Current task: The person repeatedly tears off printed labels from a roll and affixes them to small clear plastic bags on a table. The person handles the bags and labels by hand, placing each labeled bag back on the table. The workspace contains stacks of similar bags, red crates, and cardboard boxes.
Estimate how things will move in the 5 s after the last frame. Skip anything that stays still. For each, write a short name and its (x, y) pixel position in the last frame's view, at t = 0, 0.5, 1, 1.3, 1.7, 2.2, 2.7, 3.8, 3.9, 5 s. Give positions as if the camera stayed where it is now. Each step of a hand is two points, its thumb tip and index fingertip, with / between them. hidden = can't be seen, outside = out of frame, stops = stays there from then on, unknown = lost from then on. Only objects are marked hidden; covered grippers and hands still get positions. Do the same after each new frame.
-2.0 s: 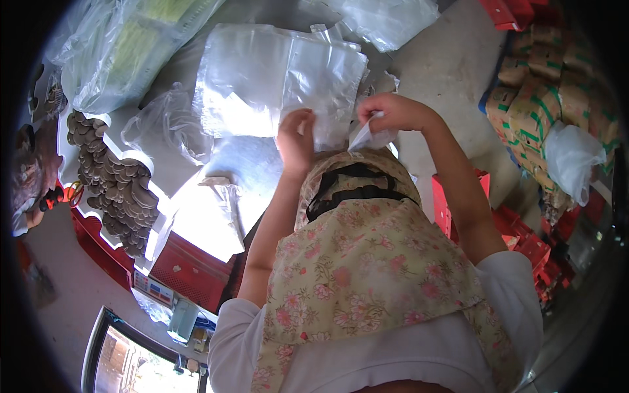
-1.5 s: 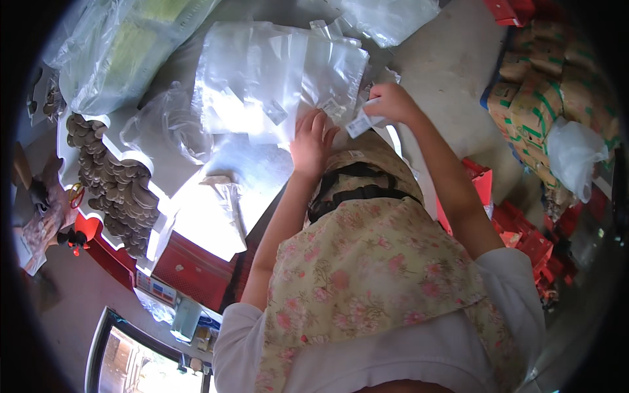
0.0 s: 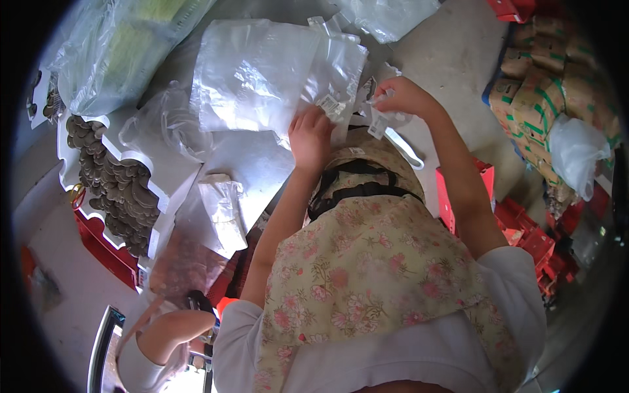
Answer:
strip of printed labels: (383, 119) (371, 130) (364, 129) (365, 133) (368, 122) (337, 120) (361, 115) (327, 111) (332, 109) (345, 117)
left hand: (331, 124)/(326, 119) (328, 121)/(318, 118) (308, 54)/(304, 51) (263, 8)/(233, 4) (321, 116)/(311, 106) (219, 116)/(218, 109) (317, 114)/(313, 113) (301, 113)/(299, 104) (312, 114)/(309, 106) (268, 103)/(266, 99)
right hand: (377, 108)/(377, 102) (368, 120)/(366, 115) (362, 120)/(358, 114) (365, 125)/(363, 119) (368, 112)/(365, 109) (324, 107)/(321, 103) (362, 110)/(362, 104) (325, 93)/(326, 84) (329, 93)/(332, 84) (330, 104)/(329, 95)

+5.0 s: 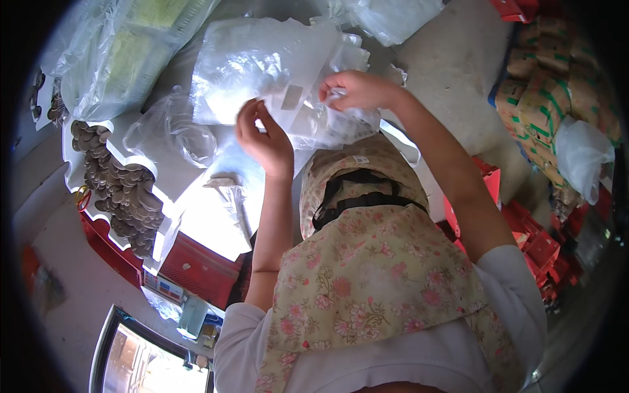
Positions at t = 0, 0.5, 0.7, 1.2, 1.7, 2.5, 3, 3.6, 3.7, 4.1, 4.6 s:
strip of printed labels: (349, 123) (375, 118) (344, 121) (366, 132) (372, 112) (368, 126) (334, 116) (333, 121) (333, 120) (375, 123) (338, 122)
clear plastic bag: hidden (315, 80) (288, 72) hidden hidden hidden hidden hidden hidden hidden hidden
clear plastic bag: hidden hidden hidden hidden hidden hidden hidden (283, 71) (260, 76) hidden hidden
left hand: (271, 110)/(269, 106) (306, 118)/(305, 118) (278, 117)/(275, 112) (303, 119)/(301, 117) (325, 126)/(322, 117) (313, 118)/(312, 115) (324, 124)/(321, 116) (265, 119)/(260, 113) (308, 124)/(303, 115) (317, 123)/(313, 119) (323, 123)/(317, 113)
right hand: (333, 109)/(332, 100) (360, 119)/(359, 110) (324, 107)/(325, 98) (354, 122)/(350, 116) (361, 106)/(363, 100) (366, 122)/(367, 115) (341, 101)/(345, 94) (321, 105)/(321, 101) (321, 100)/(323, 95) (381, 121)/(373, 118) (332, 104)/(339, 95)

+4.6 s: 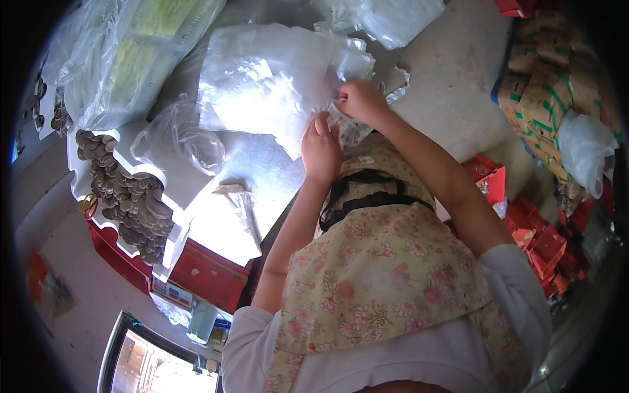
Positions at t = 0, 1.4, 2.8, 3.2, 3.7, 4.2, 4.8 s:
strip of printed labels: (346, 125) (374, 116) (533, 133) (503, 106) (472, 102) (538, 88) (491, 157)
left hand: (332, 127)/(325, 117) (332, 127)/(327, 115) (269, 58)/(261, 49) (478, 105)/(473, 77) (455, 109)/(448, 95) (427, 59)/(435, 51) (502, 164)/(504, 144)
right hand: (339, 108)/(345, 99) (369, 101)/(375, 93) unknown

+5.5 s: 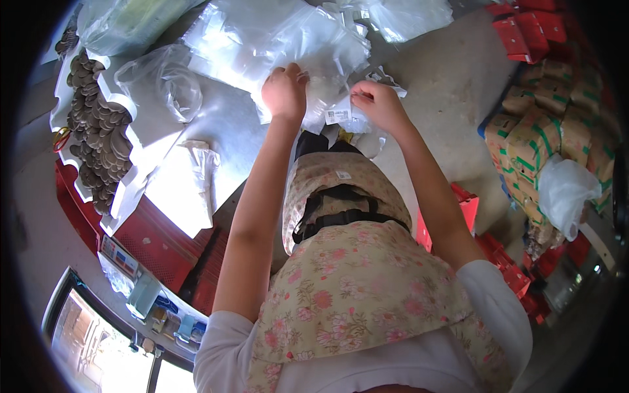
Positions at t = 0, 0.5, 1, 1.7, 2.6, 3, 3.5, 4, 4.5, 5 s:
strip of printed labels: (346, 115) (386, 114) (371, 151) (356, 113) (366, 115) (359, 121) (393, 126) (402, 135) (415, 140) (335, 116)
clear plastic bag: (313, 59) (315, 61) (285, 53) hidden hidden hidden hidden hidden hidden hidden
clear plastic bag: hidden hidden hidden (305, 65) (267, 46) (268, 41) hidden hidden hidden hidden
clear plastic bag: hidden hidden hidden hidden hidden hidden (318, 53) (312, 40) (308, 17) (273, 33)
small printed label: hidden hidden hidden (319, 79) (257, 29) hidden hidden hidden hidden hidden
small printed label: hidden hidden hidden hidden hidden (349, 108) (313, 87) (285, 64) (257, 43) (230, 26)
left hand: (307, 80)/(296, 70) (316, 104)/(308, 100) (198, 70)/(200, 67) (310, 86)/(303, 84) (207, 62)/(199, 60) (336, 116)/(332, 112) (319, 110)/(304, 86) (263, 62)/(264, 68) (231, 41)/(228, 31) (199, 32)/(190, 35)
right hand: (354, 101)/(354, 97) (401, 105)/(399, 101) (369, 131)/(365, 131) (368, 112)/(371, 108) (381, 112)/(374, 107) (361, 103)/(369, 106) (409, 116)/(416, 123) (419, 124)/(423, 128) (433, 142)/(434, 127) (326, 101)/(312, 73)

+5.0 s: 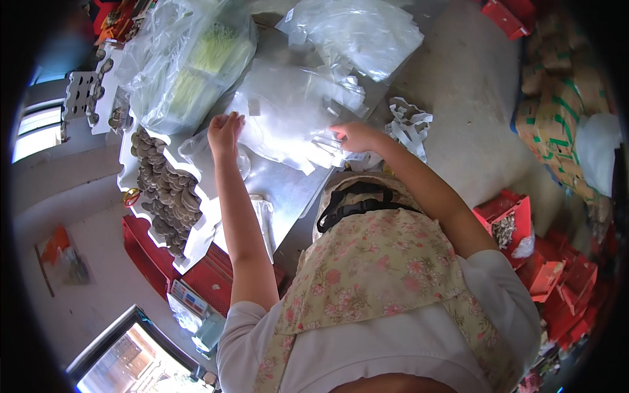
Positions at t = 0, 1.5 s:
strip of printed labels: (356, 157) (448, 138)
clear plastic bag: (280, 110) (309, 108)
left hand: (232, 115)/(227, 118) (441, 129)/(443, 125)
right hand: (344, 147)/(328, 127) (473, 147)/(462, 128)

